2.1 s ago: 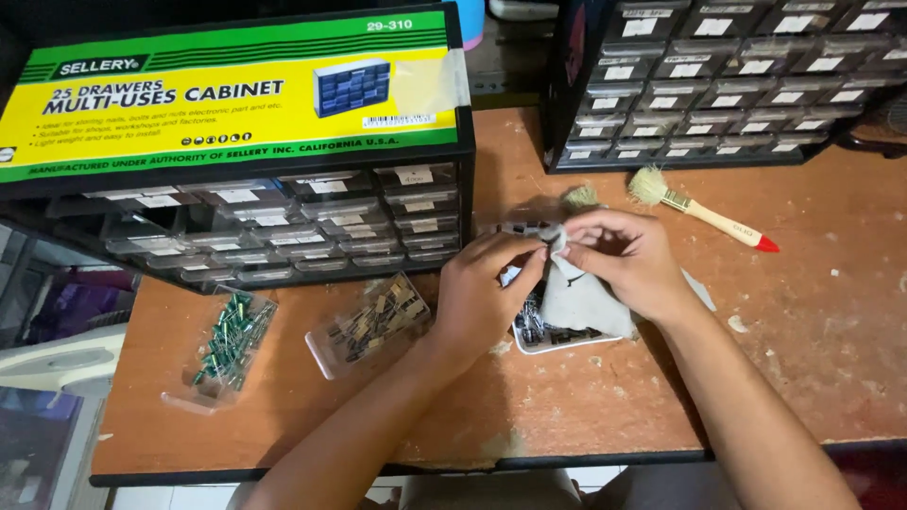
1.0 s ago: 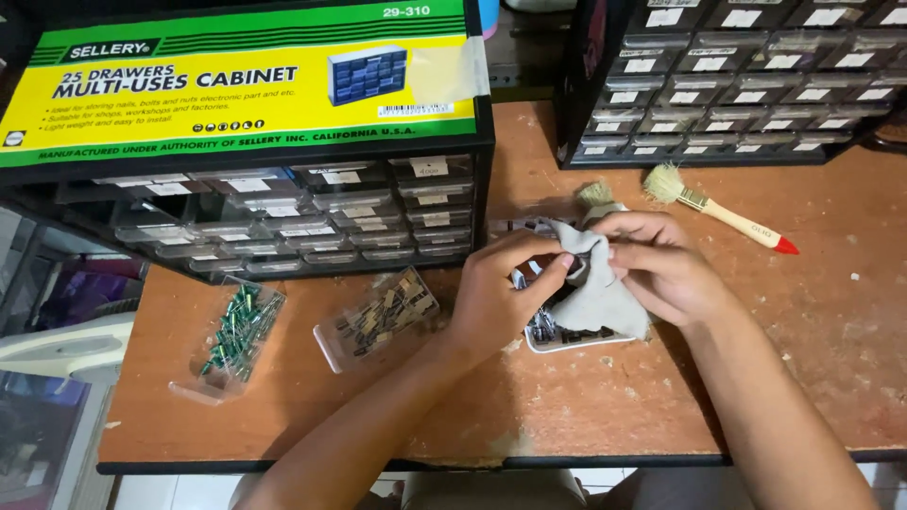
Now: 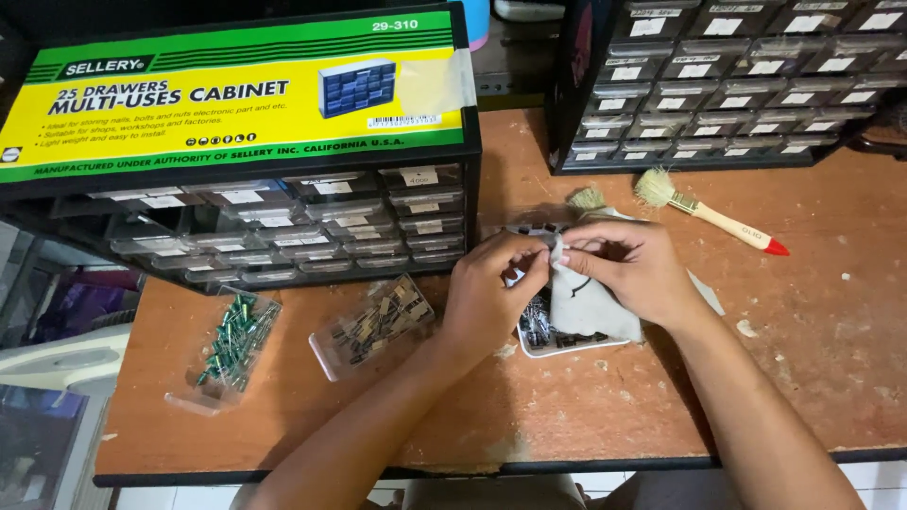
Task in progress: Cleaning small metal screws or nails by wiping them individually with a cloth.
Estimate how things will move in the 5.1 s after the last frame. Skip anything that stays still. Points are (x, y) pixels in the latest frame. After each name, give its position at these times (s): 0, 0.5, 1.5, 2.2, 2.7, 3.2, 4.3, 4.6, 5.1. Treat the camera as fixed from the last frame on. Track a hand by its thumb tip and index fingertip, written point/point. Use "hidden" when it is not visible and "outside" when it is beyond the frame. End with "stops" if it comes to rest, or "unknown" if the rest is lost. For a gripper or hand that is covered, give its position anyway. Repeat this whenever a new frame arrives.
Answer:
light grey cloth: (587, 297) (586, 296) (592, 301) (590, 305) (587, 300) (619, 253) (613, 284) (615, 279) (613, 275)
small black component with wire leads: (550, 249) (555, 249) (569, 272) (557, 252) (549, 248) hidden hidden hidden hidden
left hand: (546, 254)/(545, 250) (554, 253)/(551, 251) (562, 263)/(559, 261) (558, 255)/(550, 252) (548, 260)/(551, 238) (535, 254)/(541, 239) (546, 316)/(538, 303) (544, 293)/(539, 292) (547, 263)/(548, 255)
right hand: (559, 261)/(557, 242) (569, 249)/(561, 239) (588, 259)/(575, 248) (552, 266)/(552, 254) (560, 264)/(558, 242) (663, 203)/(660, 186) (619, 234)/(602, 218) (627, 228)/(613, 213) (628, 217)/(615, 202)

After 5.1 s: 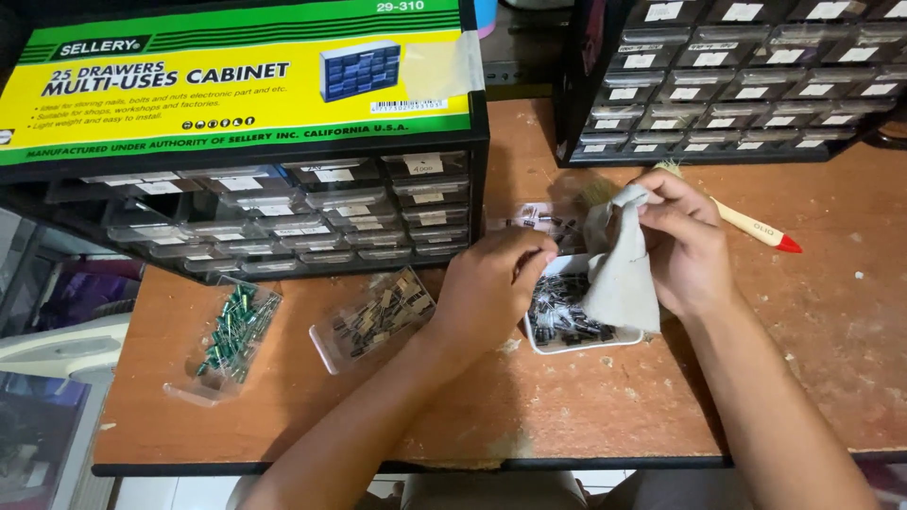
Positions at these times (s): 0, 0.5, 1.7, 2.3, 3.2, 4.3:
light grey cloth: (621, 271) (592, 286) stops
right hand: (638, 211)/(624, 195) (573, 238)/(570, 227) (573, 242)/(571, 232) (590, 242)/(579, 227) (574, 251)/(574, 233) (583, 243)/(576, 224)

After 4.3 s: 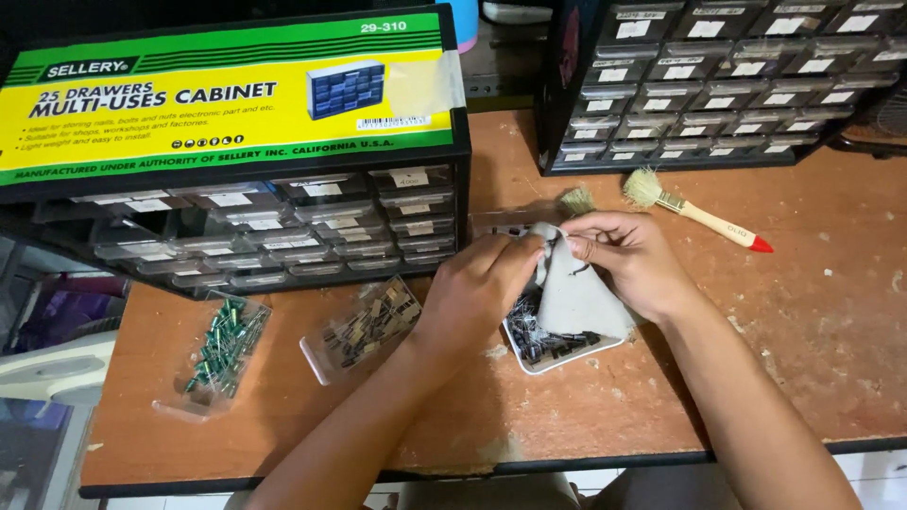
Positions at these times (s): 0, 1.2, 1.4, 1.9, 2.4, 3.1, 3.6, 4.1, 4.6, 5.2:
small black component with wire leads: (546, 246) (551, 272) (547, 275) (547, 262) (548, 249) (545, 244) (544, 240) (551, 252) (557, 264) (560, 274)
left hand: (537, 253)/(536, 252) (543, 267)/(551, 261) (543, 264)/(551, 256) (528, 259)/(533, 255) (542, 256)/(542, 245) (540, 255)/(536, 249) (537, 250)/(539, 240) (543, 260)/(547, 271) (553, 269)/(557, 276) (557, 271)/(564, 275)
right hand: (564, 250)/(557, 231) (577, 251)/(559, 243) (576, 253)/(559, 240) (540, 269)/(531, 252) (552, 264)/(543, 246) (564, 253)/(555, 235) (555, 276)/(550, 255) (572, 258)/(560, 238) (561, 249)/(552, 243) (581, 244)/(558, 248)

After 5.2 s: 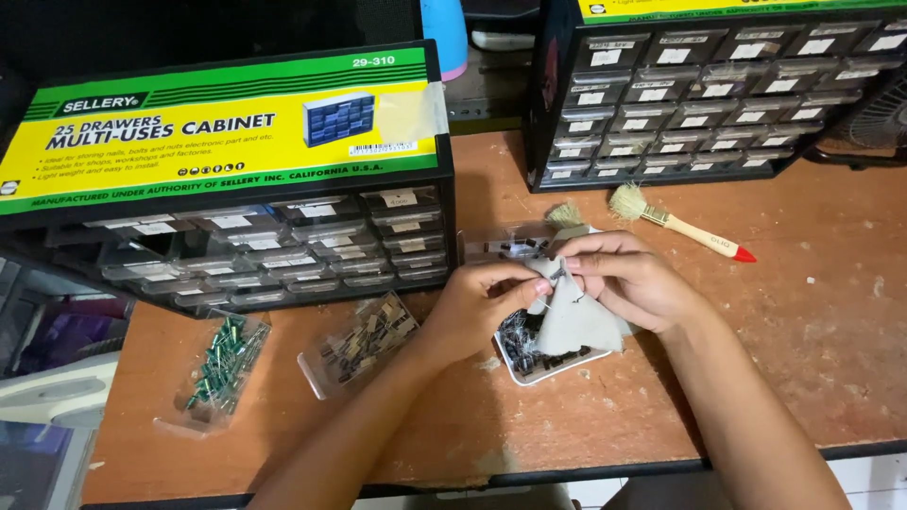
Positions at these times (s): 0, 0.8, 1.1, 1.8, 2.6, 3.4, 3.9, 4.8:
light grey cloth: (575, 310) (571, 298) (593, 271) (568, 308) (569, 314) (566, 298) (568, 303) (572, 307)
small black component with wire leads: (550, 285) (529, 262) hidden hidden hidden hidden hidden hidden
left hand: (547, 281)/(553, 286) (528, 273)/(530, 272) (512, 259)/(509, 249) (526, 267)/(519, 248) (529, 266)/(536, 252) (527, 267)/(520, 242) (532, 271)/(521, 260) (535, 268)/(531, 265)
right hand: (571, 255)/(549, 260) (559, 254)/(543, 245) (590, 212)/(588, 204) (539, 275)/(526, 259) (539, 276)/(536, 272) (551, 252)/(542, 240) (568, 261)/(540, 246) (549, 269)/(540, 253)

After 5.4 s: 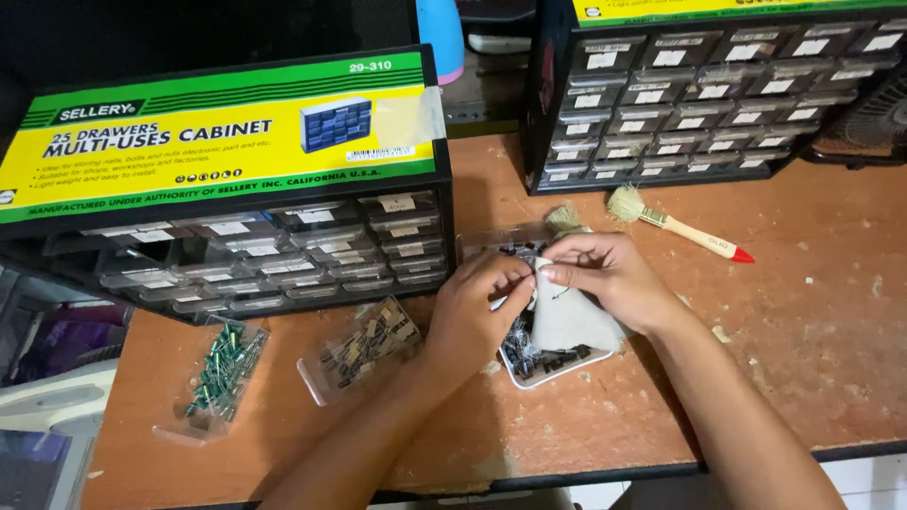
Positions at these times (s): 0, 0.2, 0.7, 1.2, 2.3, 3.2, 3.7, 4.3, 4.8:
light grey cloth: (571, 312) (569, 308) (568, 311) (568, 317) (570, 319) (591, 279) (591, 279) (592, 281) (573, 295)
left hand: (533, 278)/(524, 270) (533, 273)/(527, 267) (531, 275)/(530, 267) (534, 273)/(529, 262) (533, 280)/(525, 267) (501, 278)/(492, 268) (555, 341)/(542, 320) (542, 339)/(540, 339) (530, 273)/(527, 253)
right hand: (545, 276)/(538, 264) (549, 265)/(540, 256) (545, 269)/(537, 257) (533, 283)/(526, 269) (539, 281)/(534, 264) (609, 227)/(609, 218) (610, 231)/(610, 219) (604, 237)/(606, 224) (562, 253)/(561, 231)

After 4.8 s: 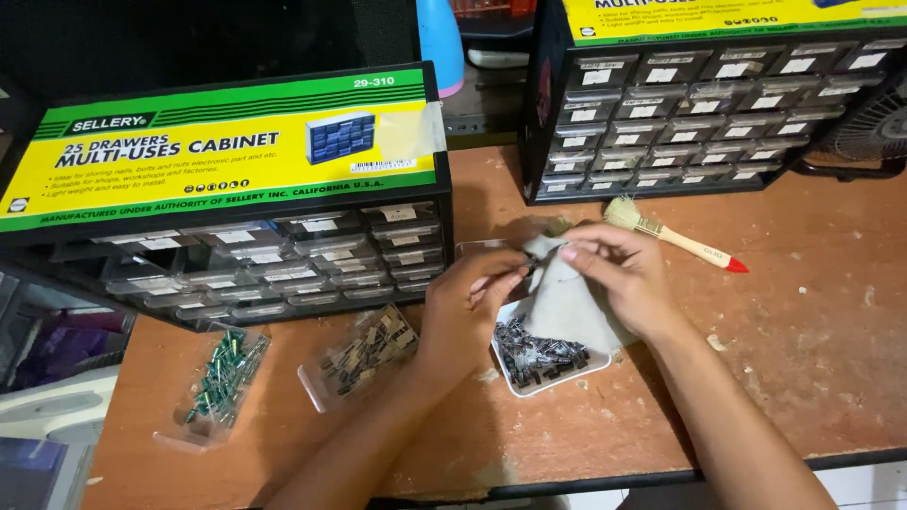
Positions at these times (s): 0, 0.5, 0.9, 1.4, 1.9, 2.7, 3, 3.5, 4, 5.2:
light grey cloth: (570, 300) (564, 315) (574, 324) (570, 320) (569, 319) (571, 324) (569, 328) (564, 318) (572, 329) (567, 318)
small black component with wire leads: (531, 264) (529, 271) (537, 286) (533, 273) (536, 275) (535, 289) (535, 290) (529, 270) (538, 296) (534, 272)
left hand: (528, 279)/(524, 259) (528, 279)/(519, 261) (536, 290)/(524, 276) (531, 277)/(527, 273) (530, 279)/(527, 276) (532, 285)/(535, 288) (530, 293)/(536, 286) (523, 277)/(521, 270) (536, 299)/(539, 298) (530, 283)/(531, 274)
right hand: (559, 259)/(558, 237) (543, 278)/(536, 261) (552, 281)/(543, 275) (548, 281)/(540, 265) (548, 280)/(539, 266) (544, 283)/(535, 271) (549, 280)/(535, 271) (536, 273)/(531, 261) (546, 284)/(535, 278) (544, 271)/(536, 261)

